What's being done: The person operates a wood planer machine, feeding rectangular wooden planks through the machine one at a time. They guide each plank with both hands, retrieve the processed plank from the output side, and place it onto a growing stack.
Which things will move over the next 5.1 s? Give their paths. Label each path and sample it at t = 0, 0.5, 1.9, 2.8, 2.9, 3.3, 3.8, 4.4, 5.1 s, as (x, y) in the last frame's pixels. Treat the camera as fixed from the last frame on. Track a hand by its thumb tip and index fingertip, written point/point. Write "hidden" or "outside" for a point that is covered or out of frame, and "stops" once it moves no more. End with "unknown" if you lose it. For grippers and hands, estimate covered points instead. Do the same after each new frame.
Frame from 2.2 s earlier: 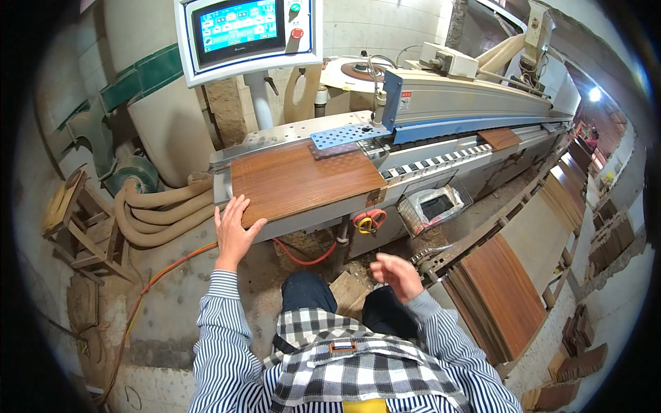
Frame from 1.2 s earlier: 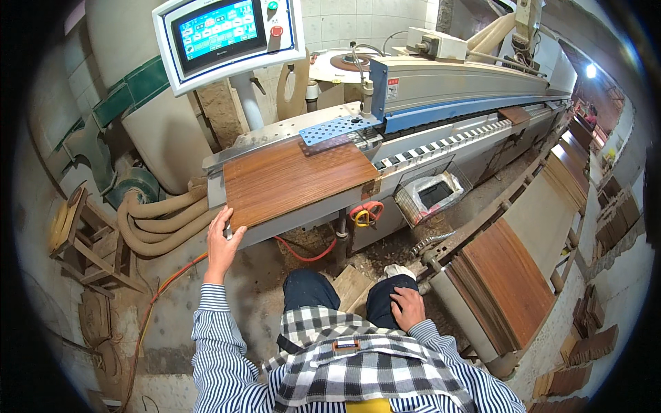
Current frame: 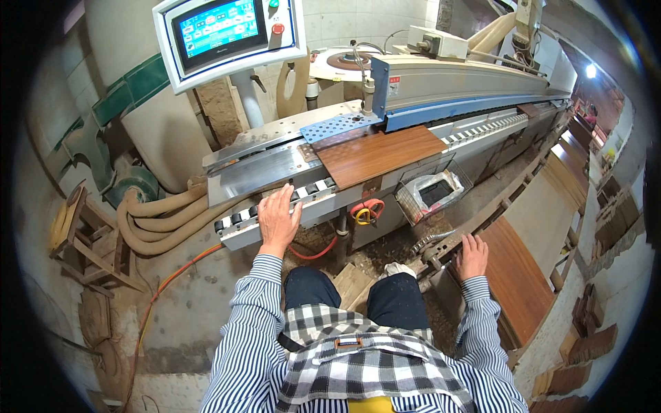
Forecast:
brown wood-grain plank: (512, 277) (506, 281) (412, 225) (284, 179) (282, 180) (281, 183) (287, 184) (339, 165) (473, 127)
left hand: (299, 205)/(290, 187) (299, 205)/(291, 188) (323, 270)/(310, 230) (254, 225)/(230, 207) (253, 225)/(230, 207) (254, 224)/(232, 205) (240, 229)/(228, 212) (294, 207)/(281, 188) (303, 208)/(297, 188)
right hand: (460, 256)/(464, 238) (453, 289)/(455, 278) (442, 270)/(438, 265) (389, 302)/(389, 290) (391, 307)/(391, 297) (394, 304)/(393, 297) unknown

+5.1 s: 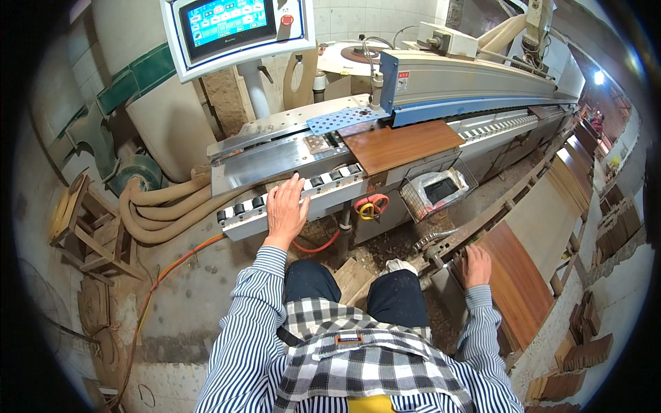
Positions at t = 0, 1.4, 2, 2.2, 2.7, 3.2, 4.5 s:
brown wood-grain plank: (512, 279) (482, 276) (332, 202) (305, 187) (301, 171) (305, 170) (511, 115)
left hand: (308, 200)/(302, 180) (306, 210)/(299, 186) (294, 262)/(278, 236) (270, 240)/(254, 220) (262, 213)/(242, 194) (258, 215)/(237, 194) (306, 199)/(300, 179)
right hand: (465, 260)/(469, 248) (485, 314)/(483, 310) (366, 222)/(362, 222) (355, 214)/(346, 209) (392, 301)/(393, 288) (392, 301)/(393, 290) (420, 282)/(422, 269)

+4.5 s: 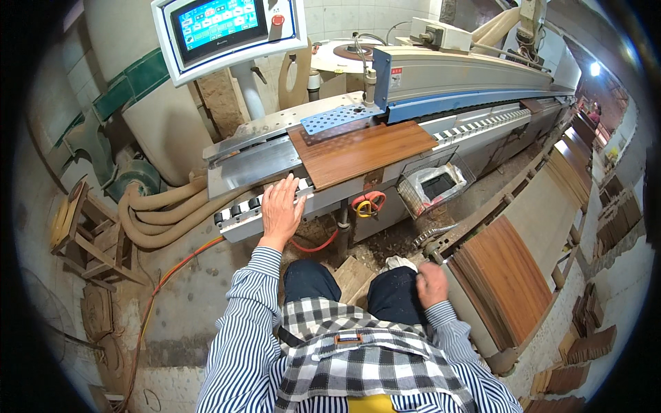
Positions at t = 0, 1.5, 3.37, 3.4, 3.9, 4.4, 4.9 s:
brown wood-grain plank: (508, 273) (490, 282) (293, 170) (294, 168) (291, 167) (309, 164) (343, 156)
left hand: (302, 198)/(296, 179) (300, 199)/(295, 181) (232, 181)/(227, 171) (232, 179)/(227, 169) (232, 204)/(216, 187) (247, 218)/(234, 199) (290, 200)/(277, 179)
right hand: (420, 279)/(422, 265) (493, 309)/(482, 308) (396, 301)/(394, 295) stops

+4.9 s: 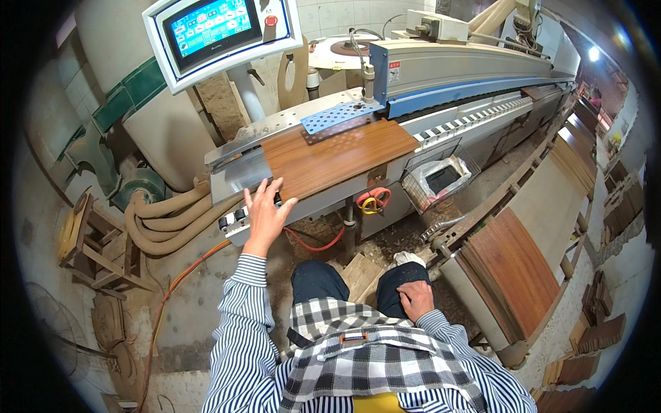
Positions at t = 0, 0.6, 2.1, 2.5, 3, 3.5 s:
brown wood-grain plank: (339, 157) (476, 108) stops
brown wood-grain plank: (513, 267) (520, 268) (489, 263) (375, 206) (287, 180) (294, 173)
left hand: (294, 201)/(279, 181) (309, 195)/(300, 179) (313, 209)/(301, 187) (328, 272)/(310, 238) (262, 230)/(241, 212) (259, 218)/(235, 198)
right hand: (403, 295)/(401, 290) (464, 250)/(465, 231) (494, 301)/(492, 298) (412, 239)/(409, 235) (369, 229)/(361, 217) (402, 298)/(402, 288)

